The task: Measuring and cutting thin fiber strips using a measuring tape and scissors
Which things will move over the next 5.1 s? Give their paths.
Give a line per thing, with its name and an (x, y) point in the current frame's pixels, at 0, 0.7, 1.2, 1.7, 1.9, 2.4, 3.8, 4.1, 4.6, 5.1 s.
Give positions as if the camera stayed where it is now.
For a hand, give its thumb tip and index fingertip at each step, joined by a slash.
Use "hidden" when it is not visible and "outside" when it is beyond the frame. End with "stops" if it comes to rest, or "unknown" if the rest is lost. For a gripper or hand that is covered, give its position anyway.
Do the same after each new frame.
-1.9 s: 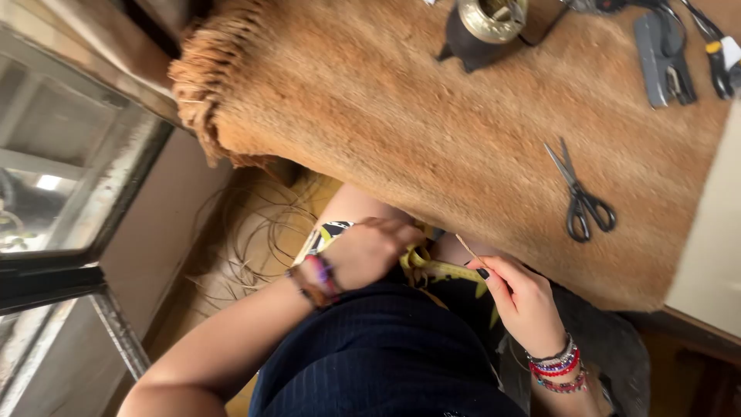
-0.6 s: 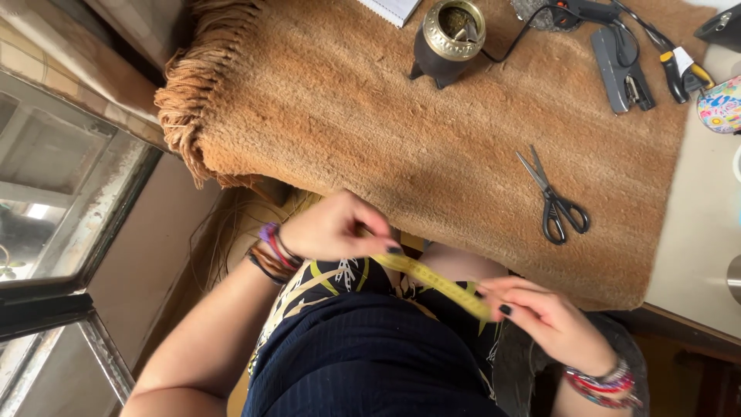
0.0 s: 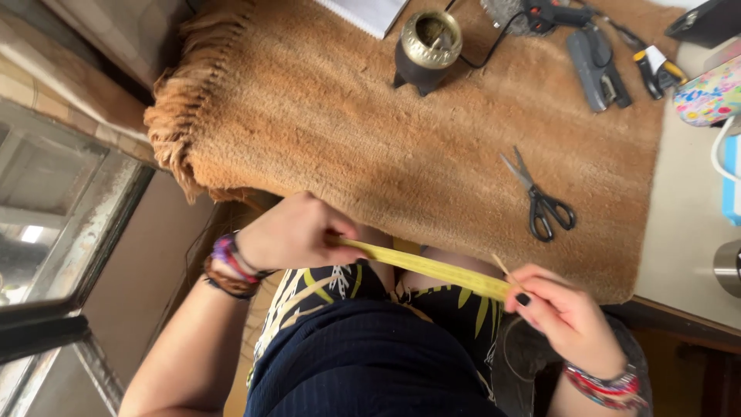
yellow measuring tape: (428, 268) (437, 282) (410, 281) (403, 275) (402, 276) (419, 260) (435, 210) (425, 213) (435, 210) (443, 212)
long thin tan fiber strip: (504, 268) (474, 299) (437, 292) (416, 256) (411, 247) (410, 235) (452, 212) (396, 245) (288, 223) (446, 199)
left hand: (364, 258)/(351, 260) (386, 248)/(383, 248) (362, 260)/(362, 251) (400, 260)/(405, 239) (408, 260)/(413, 238) (366, 214)/(371, 206) (384, 170)/(382, 168) (404, 173)/(395, 165) (424, 210)/(424, 202) (416, 198)/(437, 170)
right hand: (520, 296)/(510, 315) (479, 314)/(479, 338) (447, 302)/(451, 323) (427, 277)/(418, 292) (426, 273)/(413, 279) (463, 272)/(450, 256) (530, 272)/(519, 263) (513, 262)/(502, 256) (536, 266)/(523, 258) (526, 263)/(515, 257)

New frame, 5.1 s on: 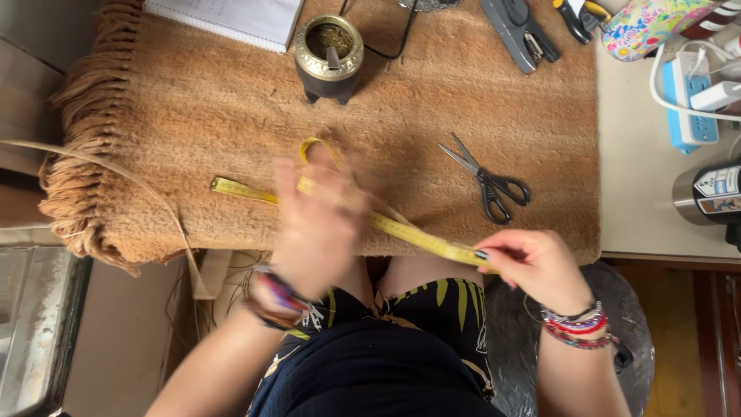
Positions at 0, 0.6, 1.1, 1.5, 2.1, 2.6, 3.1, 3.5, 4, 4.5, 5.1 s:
yellow measuring tape: (388, 226) (385, 226) (372, 222) (366, 220) (368, 228) (349, 200) (370, 164) (355, 168) (357, 177) stops
long thin tan fiber strip: (388, 212) (379, 219) (368, 215) (361, 214) (364, 220) (325, 222) (382, 185) (361, 167) (320, 248) (393, 317) (406, 261)
left hand: (354, 220)/(368, 186) (372, 217)/(364, 220) (346, 212)/(338, 213) (345, 212)/(336, 213) (351, 215)/(341, 217) (467, 302)/(473, 292) (405, 186)/(392, 107) (411, 218)/(412, 191) (437, 230)/(440, 228) (418, 268)/(425, 257) (389, 253)/(398, 250)
right hand: (485, 255)/(473, 251) (516, 260)/(506, 252) (495, 254)/(483, 244) (471, 247)/(461, 236) (483, 248)/(475, 240) (471, 230)/(461, 224) (491, 206)/(485, 197) (463, 180)/(457, 173) (461, 227)/(447, 223) (438, 260)/(429, 276) (420, 275)/(398, 271)

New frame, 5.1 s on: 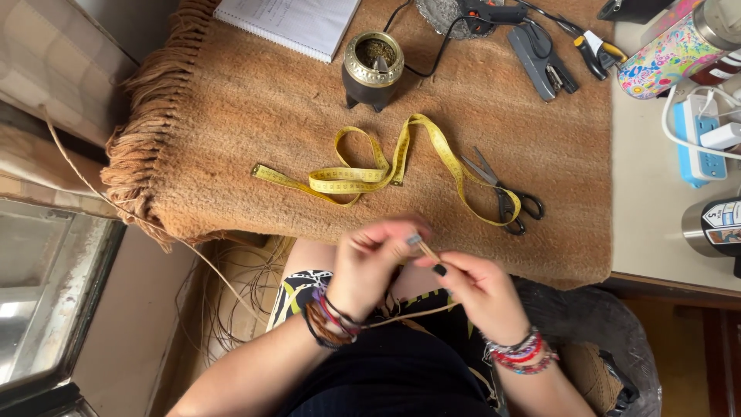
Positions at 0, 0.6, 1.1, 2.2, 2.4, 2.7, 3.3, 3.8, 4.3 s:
long thin tan fiber strip: (427, 251) (459, 291) (439, 248) (440, 284) (439, 259) (436, 270) (427, 240) (439, 258) (444, 266)
left hand: (415, 238)/(423, 237) (452, 299)/(449, 271) (316, 233)/(329, 236) (438, 287)/(433, 281) (339, 261)/(371, 256) (420, 294)/(433, 237) (438, 243)/(449, 263) (442, 263)/(438, 290) (441, 274)/(434, 310)
right hand: (437, 269)/(417, 264) (462, 283)/(450, 281) (566, 270)/(551, 278) (457, 281)/(449, 278) (512, 271)/(501, 277) (462, 275)/(455, 273) (436, 246)/(424, 227) (448, 263)/(427, 252) (450, 266)/(437, 263)

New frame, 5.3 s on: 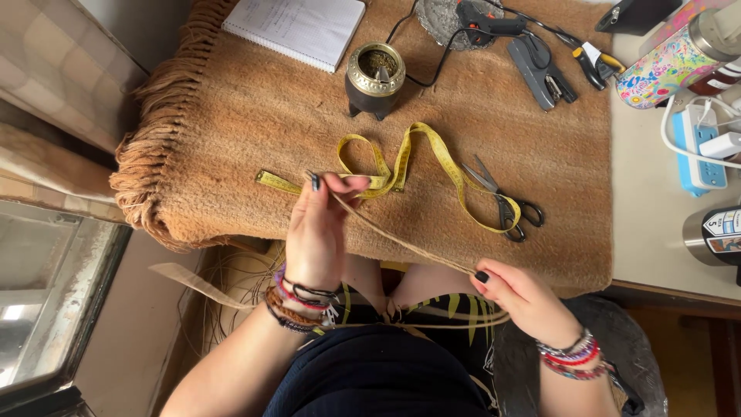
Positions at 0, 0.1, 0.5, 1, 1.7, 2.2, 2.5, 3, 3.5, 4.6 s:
yellow measuring tape: (387, 181) (387, 181) (387, 181) (387, 181) (387, 181) (387, 181) (387, 181) (387, 181) (379, 164) (385, 170)
long thin tan fiber strip: (411, 247) (418, 248) (439, 264) (439, 293) (436, 287) (425, 277) (416, 254) (369, 247) (299, 185) (310, 208)
left hand: (319, 183)/(340, 192) (320, 189)/(291, 154) (371, 264)/(393, 266) (444, 312)/(430, 295) (437, 287)/(424, 283) (435, 288)/(425, 254) (381, 269)/(391, 260) (347, 252)/(346, 254) (247, 191)/(248, 174) (361, 234)/(360, 227)
right hand: (480, 279)/(479, 292) (486, 276)/(492, 293) (495, 280)/(482, 273) (448, 287)/(453, 293) (456, 281)/(431, 261) (430, 277)/(431, 277) (451, 261)/(433, 256) (389, 247)/(384, 258) (338, 188)/(327, 189) (366, 211)/(347, 201)

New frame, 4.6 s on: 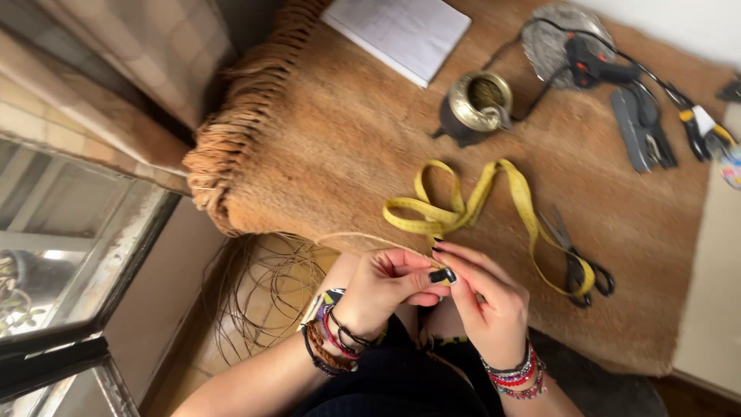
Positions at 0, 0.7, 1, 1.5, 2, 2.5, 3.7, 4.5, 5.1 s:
yellow measuring tape: (469, 214) (474, 249) (485, 267) (508, 240) (487, 240) (500, 254) (481, 259) (475, 225) (485, 228)
long thin tan fiber strip: (388, 242) (481, 273) (468, 252) (511, 279) (483, 229) (410, 252) (489, 252) (433, 237) (498, 210)
left hand: (430, 278)/(430, 268) (424, 250)/(427, 249) (370, 194)/(364, 206) (515, 281)/(509, 269) (397, 199)/(390, 199) (515, 272)/(513, 263) (418, 228)/(407, 224) (541, 270)/(530, 267) (489, 215)/(488, 211)
right hand: (457, 268)/(437, 252) (545, 321)/(534, 303) (576, 318)/(568, 305) (522, 284)/(511, 275) (587, 280)/(579, 270) (517, 281)/(513, 273) (569, 282)/(561, 272) (546, 270)/(544, 264) (615, 263)/(615, 240)

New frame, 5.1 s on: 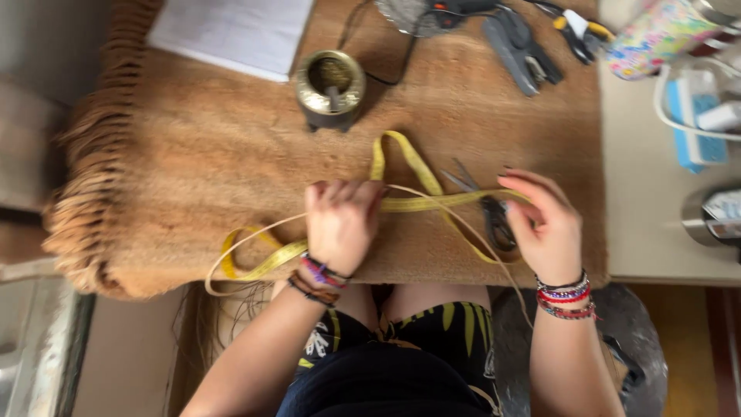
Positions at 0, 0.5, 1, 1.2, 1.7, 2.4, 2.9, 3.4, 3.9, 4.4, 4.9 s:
black-handled scissors: (486, 204) (489, 204) (504, 218) (530, 240) (506, 276) (403, 294) (394, 309) (425, 229) (423, 217) (418, 233) (418, 233)
long thin tan fiber strip: (388, 186) (426, 212) (418, 222) (405, 225) (376, 221) (412, 269) (396, 283) (375, 277) (378, 285) (400, 283) (399, 287)
left hand: (381, 195)/(380, 190) (406, 214)/(400, 217) (409, 226)/(409, 225) (392, 231)/(393, 230) (357, 233)/(355, 235) (382, 284)/(390, 303) (366, 311)/(384, 326) (367, 286)/(371, 304) (372, 294)/(372, 313) (398, 300)/(403, 288) (396, 290)/(398, 275)
right hand: (511, 202)/(502, 180) (504, 238)/(508, 206) (520, 249)/(518, 221) (555, 269)/(556, 239) (510, 304)/(512, 284) (414, 337)/(391, 301) (397, 339)/(393, 333) (446, 265)/(444, 220) (443, 232)/(434, 209) (419, 286)/(406, 279) (413, 313)/(398, 312)

